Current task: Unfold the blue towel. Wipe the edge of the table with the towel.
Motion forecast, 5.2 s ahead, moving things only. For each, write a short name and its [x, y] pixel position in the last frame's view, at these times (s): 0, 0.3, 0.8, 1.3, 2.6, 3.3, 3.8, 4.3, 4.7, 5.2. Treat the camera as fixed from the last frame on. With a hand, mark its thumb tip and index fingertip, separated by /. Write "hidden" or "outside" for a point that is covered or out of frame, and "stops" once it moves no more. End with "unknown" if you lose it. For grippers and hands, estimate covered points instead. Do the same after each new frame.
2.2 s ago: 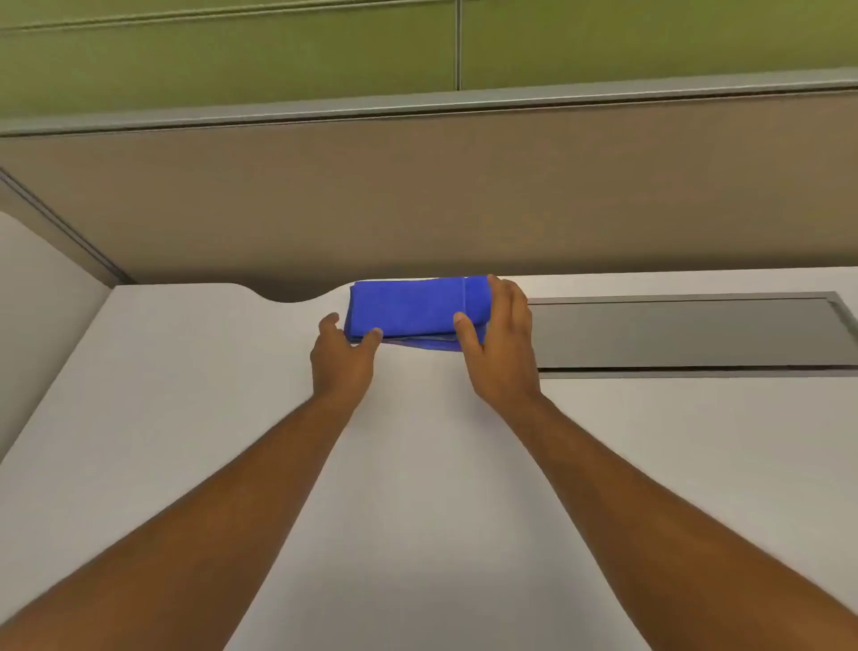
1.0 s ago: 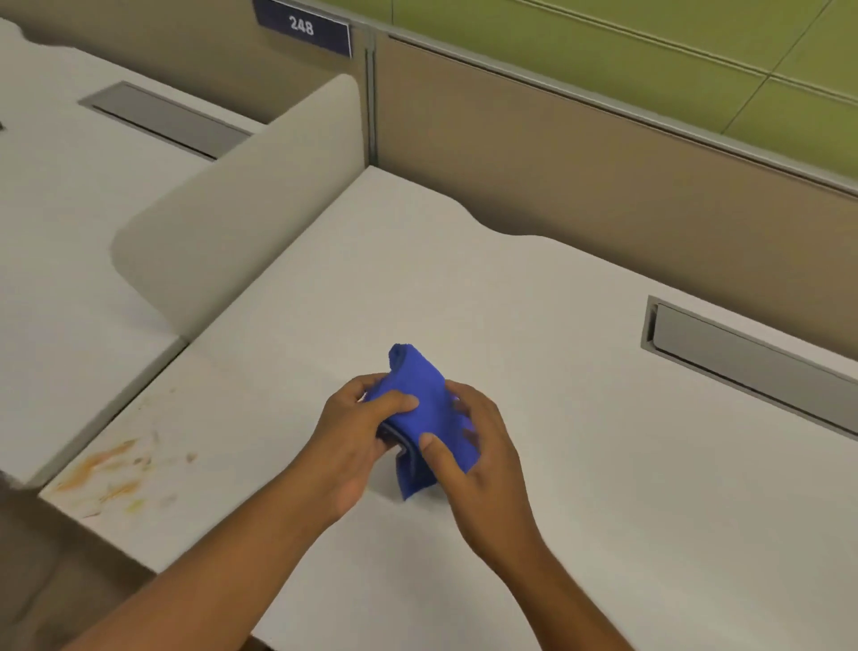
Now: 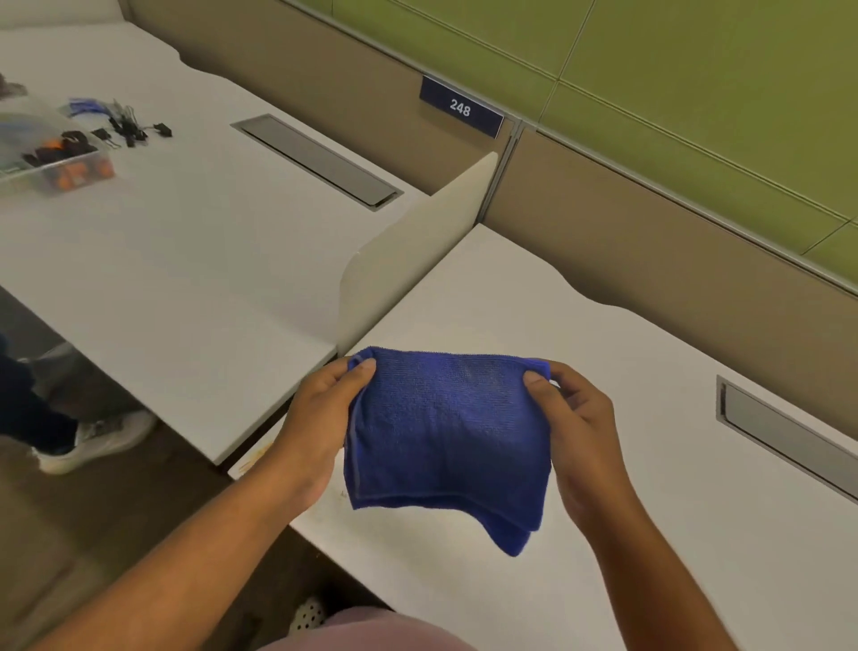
blue towel: [449, 436] [447, 438] [424, 331] [378, 408] [343, 460] [358, 429] [334, 509] [365, 448] [338, 449] [354, 424]
left hand: [371, 361]/[398, 364] [373, 375]/[400, 371] [354, 305]/[376, 295] [320, 448]/[338, 442] [376, 546]/[323, 566] [392, 532]/[321, 568] [493, 612]/[458, 540] [482, 619]/[457, 543] stops
right hand: [531, 376]/[512, 369] [527, 378]/[507, 376] [496, 339]/[485, 327] [444, 462]/[432, 453] [287, 485]/[286, 413] [319, 442]/[292, 414] [296, 550]/[256, 527] [329, 456]/[321, 413] [309, 465]/[278, 442] [317, 432]/[298, 402]

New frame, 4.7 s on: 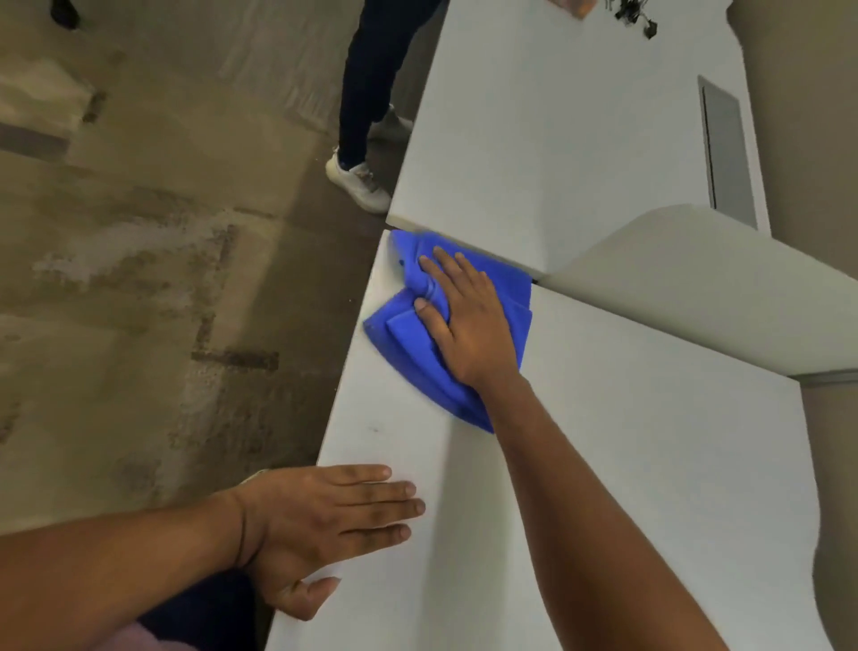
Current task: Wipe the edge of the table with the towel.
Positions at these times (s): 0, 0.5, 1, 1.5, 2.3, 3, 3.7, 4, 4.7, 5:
blue towel: [449, 322] [481, 329] [535, 334] [445, 426] [477, 301] [271, 325] [497, 339] [428, 283] [398, 287] [446, 295]
left hand: [338, 569]/[407, 509] [340, 570]/[407, 509] [353, 587]/[409, 515] [334, 576]/[384, 546] [326, 579]/[392, 554] [319, 579]/[389, 557] [343, 574]/[397, 527] [346, 537]/[402, 485] [342, 534]/[407, 485] [358, 530]/[417, 489]
right hand: [424, 297]/[430, 259] [456, 292]/[476, 260] [518, 295]/[541, 271] [383, 449]/[398, 363] [504, 253]/[489, 280] [256, 278]/[265, 312] [447, 314]/[481, 279] [377, 265]/[390, 227] [350, 289]/[356, 260] [422, 265]/[432, 244]

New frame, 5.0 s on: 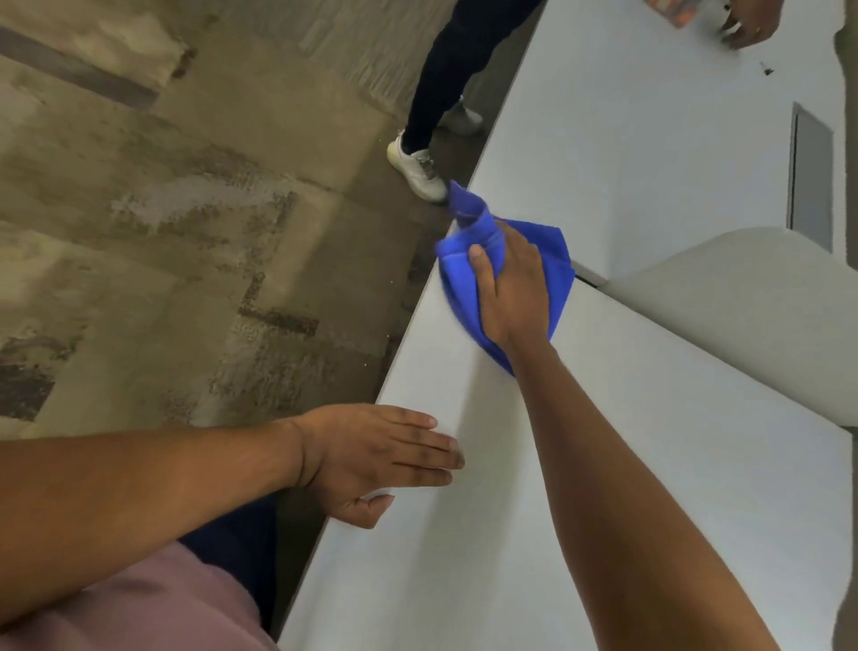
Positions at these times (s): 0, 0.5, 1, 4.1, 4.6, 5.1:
blue towel: [504, 275] [508, 287] [463, 253] [452, 248] [456, 245] [436, 305]
left hand: [395, 492]/[455, 463] [407, 383]/[365, 349] [402, 373]/[378, 357] unknown
right hand: [486, 242]/[495, 222] [508, 266]/[496, 278] [430, 218]/[432, 210] [427, 216]/[442, 214] [436, 206]/[459, 220] [398, 315]/[438, 253]

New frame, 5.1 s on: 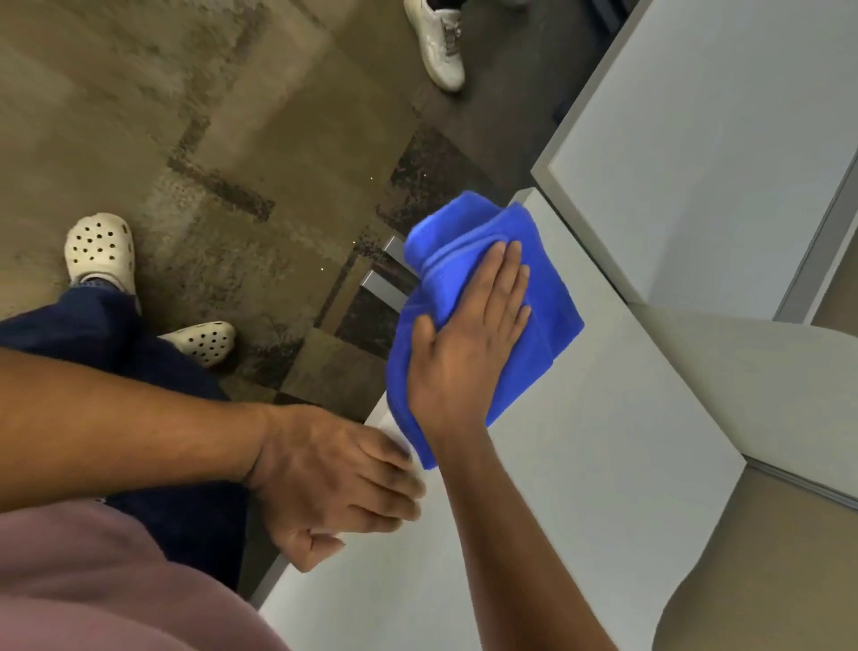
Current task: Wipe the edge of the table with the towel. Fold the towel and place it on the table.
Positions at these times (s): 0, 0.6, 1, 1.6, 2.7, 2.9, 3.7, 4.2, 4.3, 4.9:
blue towel: [480, 315] [485, 302] [498, 285] [497, 303] [450, 448] [474, 468] [522, 439] [597, 420] [586, 418] [551, 428]
left hand: [341, 536]/[391, 505] [347, 519]/[401, 493] [345, 528]/[396, 501] [338, 548]/[387, 516] [350, 454]/[365, 452] [403, 471]/[436, 479] [620, 380]/[628, 394] [689, 379]/[693, 396] [655, 374]/[655, 390] [544, 387]/[540, 384]
right hand: [428, 310]/[502, 252] [437, 296]/[499, 232] [448, 276]/[500, 208] [456, 276]/[522, 238] [369, 564]/[405, 520] [401, 560]/[425, 534] [609, 528]/[604, 509] [644, 529]/[658, 511] [609, 530]/[625, 515] [509, 529]/[506, 494]

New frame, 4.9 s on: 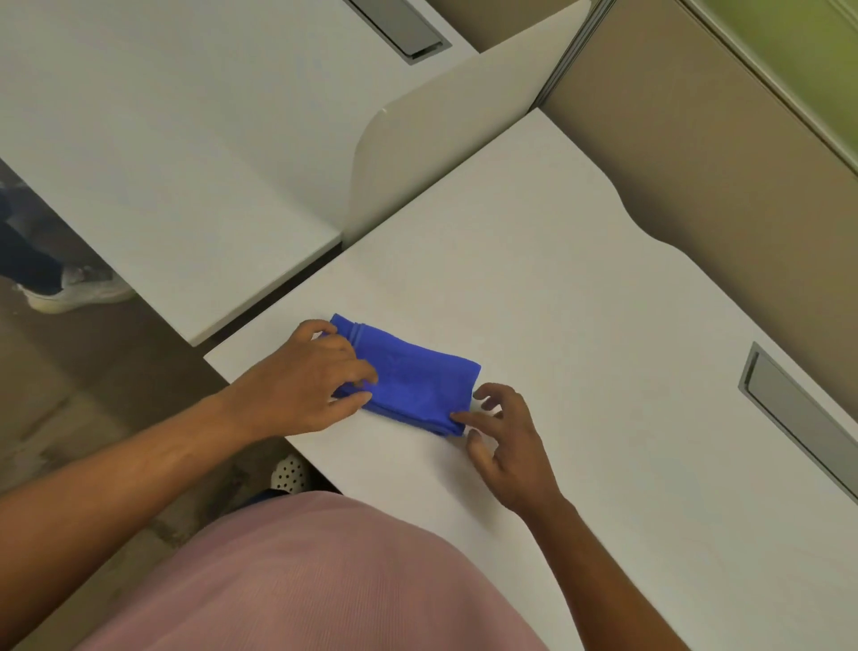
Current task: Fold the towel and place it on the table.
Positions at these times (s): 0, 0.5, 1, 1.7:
blue towel: [405, 378] [393, 387] [476, 395] [687, 404]
left hand: [364, 388]/[366, 384] [407, 353]/[390, 335] [455, 367]/[469, 361] [671, 363]/[662, 355]
right hand: [470, 431]/[451, 418] [431, 389]/[446, 364] [528, 402]/[526, 384] [727, 438]/[746, 431]

